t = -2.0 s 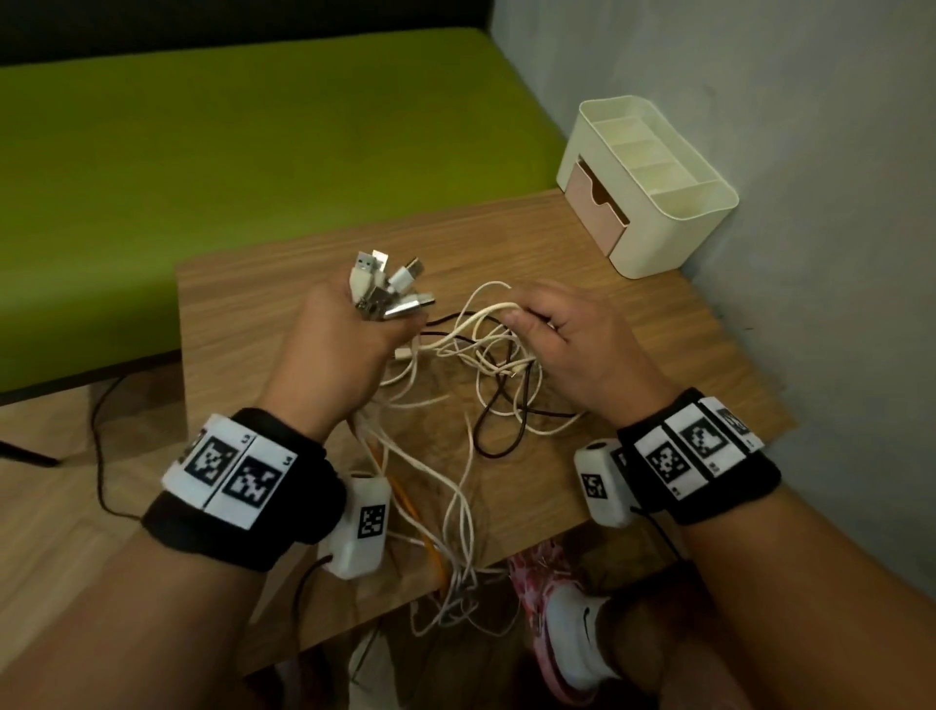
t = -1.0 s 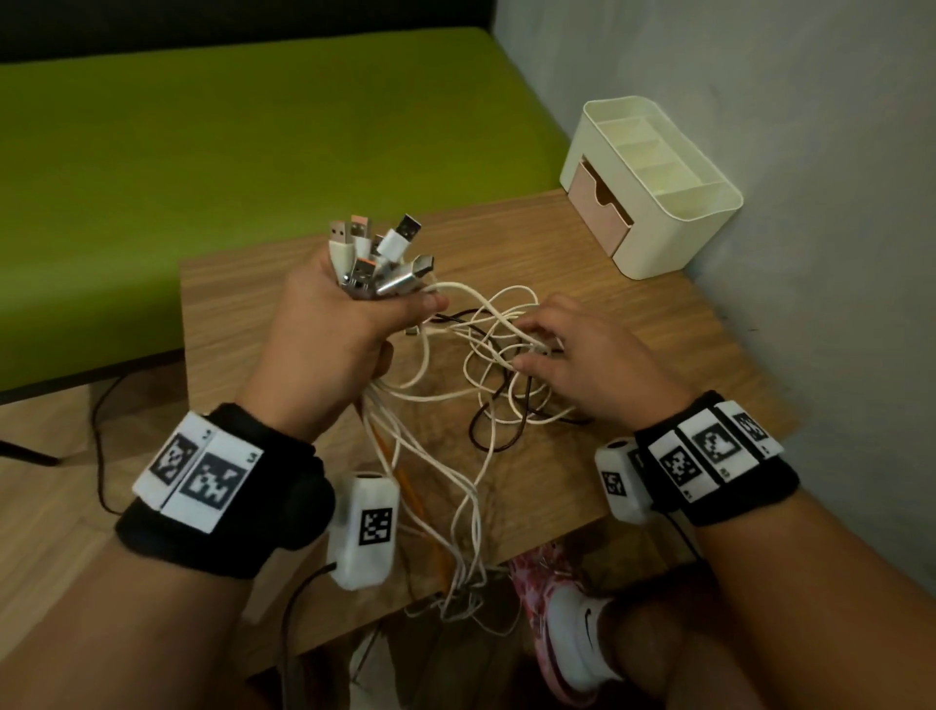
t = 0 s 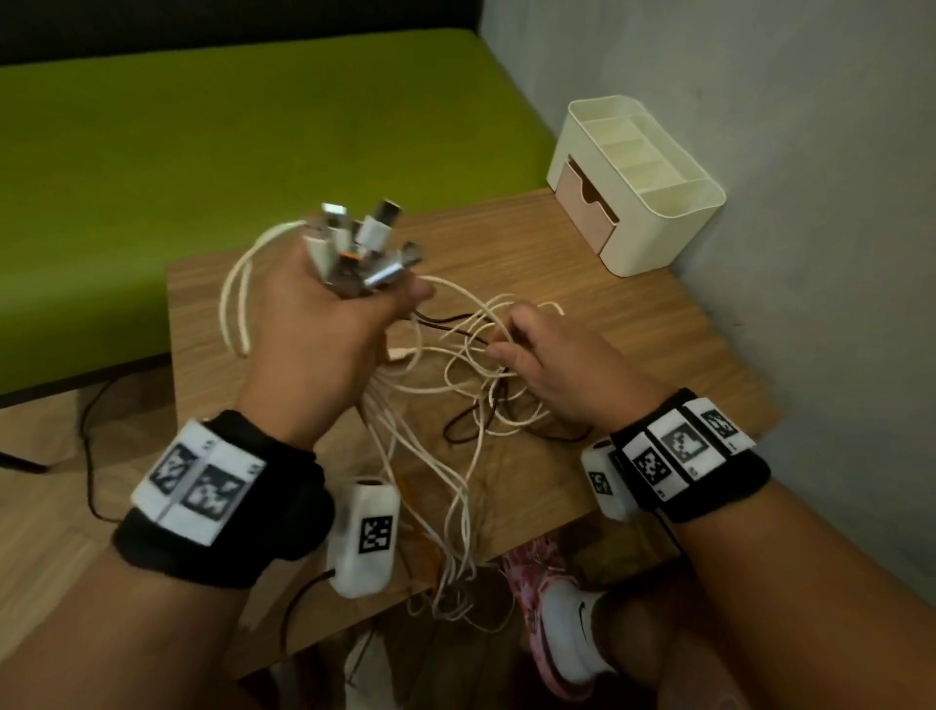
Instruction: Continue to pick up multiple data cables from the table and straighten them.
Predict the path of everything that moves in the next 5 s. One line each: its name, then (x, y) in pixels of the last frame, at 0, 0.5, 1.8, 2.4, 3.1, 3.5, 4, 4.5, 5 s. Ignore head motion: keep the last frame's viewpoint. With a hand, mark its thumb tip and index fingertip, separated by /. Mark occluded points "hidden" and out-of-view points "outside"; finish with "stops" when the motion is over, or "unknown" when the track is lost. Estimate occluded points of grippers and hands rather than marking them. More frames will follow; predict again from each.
bundle of USB cables: (377, 392) (393, 433) (432, 487) (611, 612) (521, 598) (465, 529) (469, 519) (433, 524) (408, 521)
left hand: (424, 285)/(399, 263) (466, 329)/(433, 289) (529, 365)/(494, 345) (821, 547)/(771, 474) (630, 454)/(608, 446) (524, 363)/(515, 358) (552, 383)/(528, 380) (505, 382)/(486, 376) (487, 381)/(467, 390)
right hand: (485, 347)/(492, 348) (494, 319)/(484, 319) (546, 426)/(553, 438) (641, 707)/(598, 688) (634, 520)/(616, 487) (581, 558)/(592, 544) (505, 554)/(491, 455) (573, 440)/(569, 433) (572, 439)/(493, 390)

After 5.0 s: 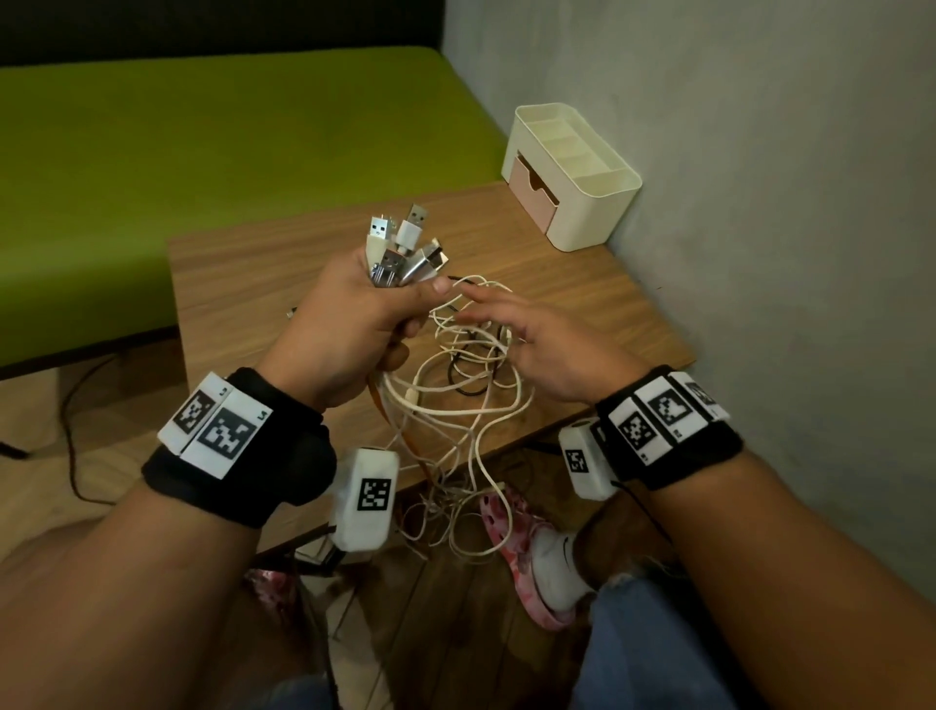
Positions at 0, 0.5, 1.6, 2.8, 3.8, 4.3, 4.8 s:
bundle of USB cables: (389, 388) (354, 373) (359, 400) (383, 320) (378, 344) (396, 368) (360, 330)
cream USB cable: hidden (438, 355) (425, 365) (428, 302) (452, 259) (450, 275) (435, 254)
left hand: (445, 286)/(430, 288) (402, 274)/(383, 273) (396, 321)/(380, 320) (367, 194)/(373, 222) (413, 252)/(406, 261) (441, 275)/(433, 268) (385, 234)/(369, 233)
right hand: (515, 352)/(453, 314) (467, 388)/(449, 412) (420, 365)/(413, 365) (444, 323)/(452, 338) (474, 270)/(476, 283) (442, 277)/(450, 282) (456, 276)/(459, 289)

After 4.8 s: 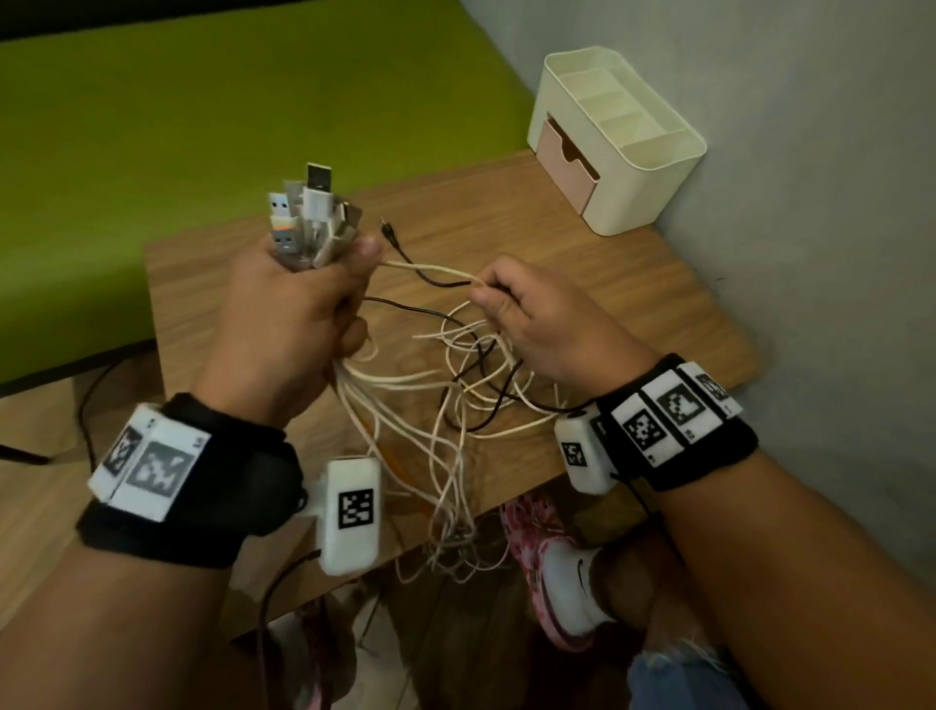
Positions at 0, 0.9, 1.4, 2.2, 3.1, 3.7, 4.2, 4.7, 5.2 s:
bundle of USB cables: (351, 381) (337, 391) (397, 403) (382, 404) (384, 403) (393, 416) (331, 406) (346, 395) (388, 430)
thin white cable: (480, 351) (480, 351) (480, 351) (493, 343) (466, 312) (488, 354) (502, 336) (516, 280) (477, 341)
cream USB cable: (446, 272) (471, 260) (463, 281) (478, 285) (465, 254) (471, 293) (445, 272) (443, 301) (457, 279)
left hand: (379, 250)/(356, 253) (371, 255)/(366, 285) (418, 266)/(418, 226) (425, 275)/(428, 272) (424, 273)/(428, 290) (445, 299)/(438, 318) (377, 292)/(377, 298) (392, 261)/(378, 287) (443, 314)/(446, 312)
right hand: (475, 289)/(479, 304) (504, 276)/(510, 269) (469, 298)/(463, 296) (484, 309)/(492, 326) (484, 254)/(495, 194) (456, 294)/(449, 298) (466, 286)/(470, 311) (457, 315)/(471, 333) (473, 311)/(459, 321)

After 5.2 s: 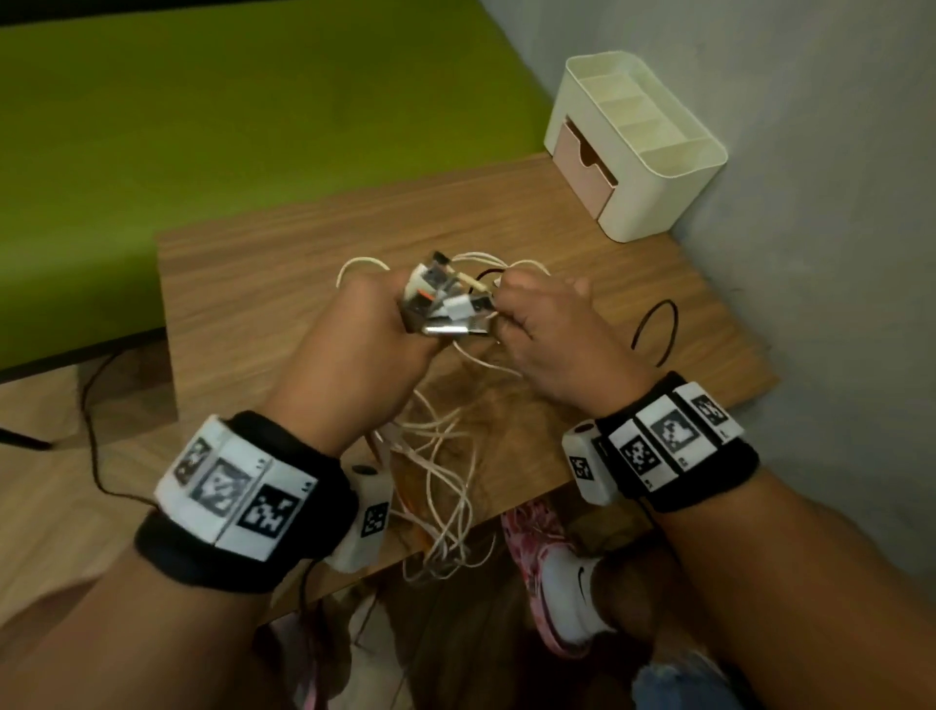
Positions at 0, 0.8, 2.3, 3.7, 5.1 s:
bundle of USB cables: (402, 432) (349, 397) (384, 402) (397, 497) (358, 488)
thin white cable: (490, 344) (500, 339) (501, 374) stops
cream USB cable: (475, 281) (455, 282) (521, 237) (529, 572) (421, 382)
left hand: (461, 317)/(465, 315) (385, 273)/(378, 289) (421, 253)/(419, 275) (459, 320)/(454, 325) (416, 391)/(401, 386)
right hand: (488, 314)/(474, 323) (493, 302)/(515, 215) (571, 254)/(571, 268) (526, 618)/(572, 476) (424, 390)/(355, 318)

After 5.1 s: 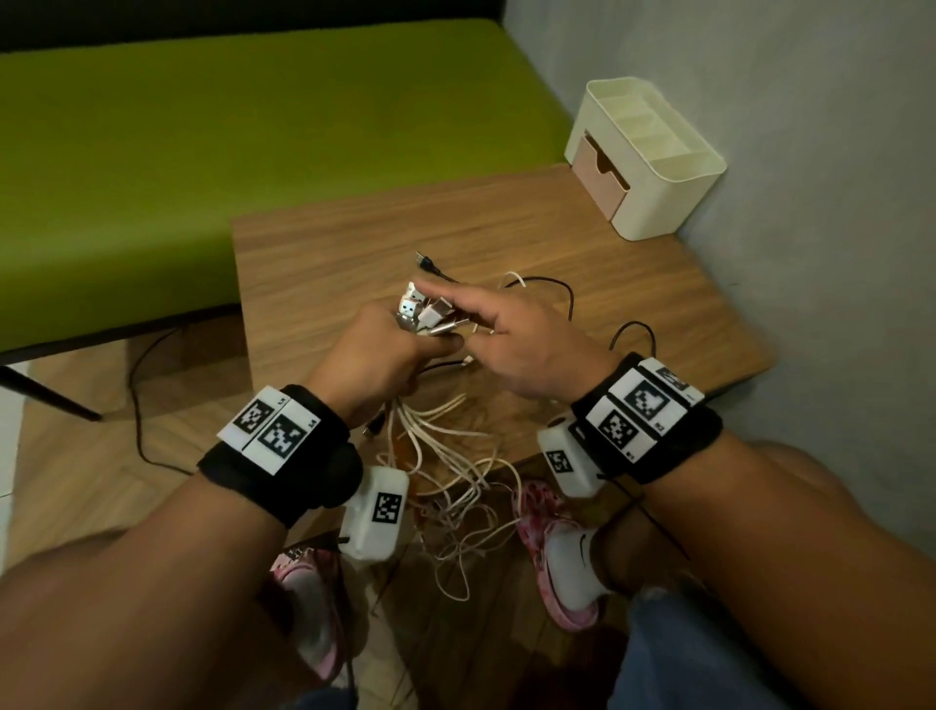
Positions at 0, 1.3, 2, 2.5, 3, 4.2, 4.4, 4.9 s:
bundle of USB cables: (409, 414) (413, 374) (451, 333) (439, 332) (433, 330) (452, 304) (454, 308) (446, 281)
black cable: (570, 305) (478, 285) (549, 378) (549, 378) (535, 372) (531, 301) (537, 290) (546, 273)
left hand: (459, 339)/(448, 332) (432, 278)/(436, 278) (474, 221)/(468, 247) (464, 222)/(457, 246) (454, 220)/(450, 244) (456, 190)/(446, 216) (471, 193)/(466, 225) (419, 152)/(434, 199)
right hand: (468, 335)/(416, 273) (495, 296)/(491, 291) (524, 254)/(523, 228) (535, 345)/(539, 350) (532, 267)/(530, 267) (497, 271)/(499, 269) (490, 277)/(491, 276) (503, 253)/(507, 261)

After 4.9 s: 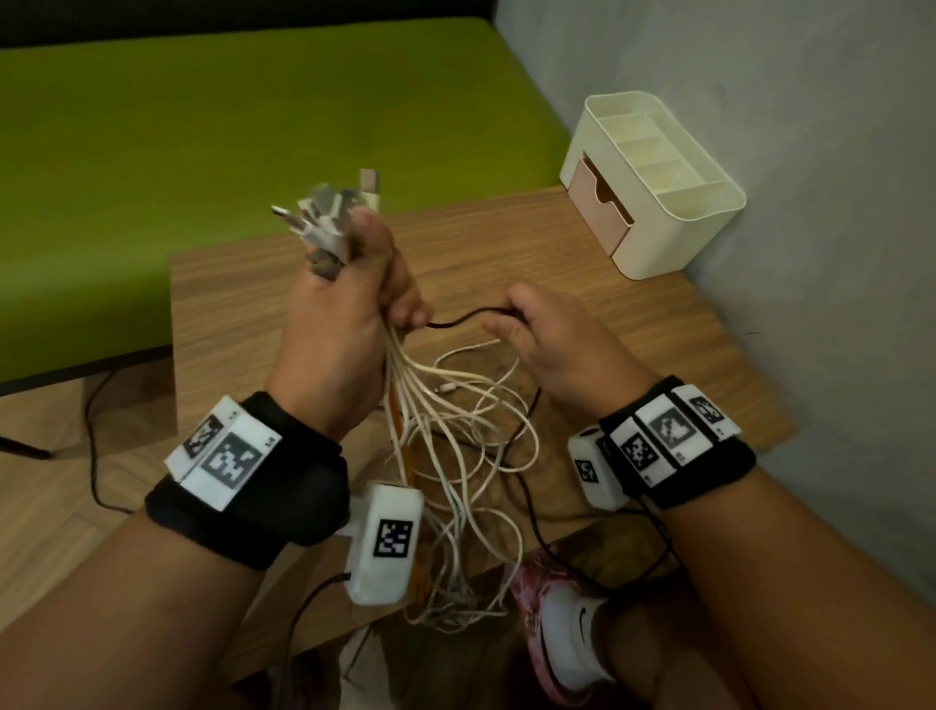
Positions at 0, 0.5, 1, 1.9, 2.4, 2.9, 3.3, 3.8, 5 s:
bundle of USB cables: (402, 373) (410, 419) (371, 395) (358, 389) (399, 434) (364, 411) (395, 426) (346, 406) (349, 389)
black cable: (524, 417) (515, 386) (562, 364) (541, 356) (518, 364) (518, 313) (509, 324) (508, 296) (510, 306)
left hand: (366, 210)/(385, 272) (472, 314)/(465, 328) (398, 275)/(399, 289) (388, 240)/(386, 264) (426, 331)/(450, 342) (390, 293)/(408, 301) (434, 321)/(452, 332) (362, 306)/(383, 319) (383, 279)/(385, 296)
right hand: (482, 316)/(488, 321) (475, 299)/(490, 307) (499, 279)/(509, 311) (504, 292)/(520, 315) (478, 294)/(471, 296) (498, 292)/(494, 300) (473, 311)/(465, 314) (515, 288)/(526, 298) (534, 294)/(536, 280)

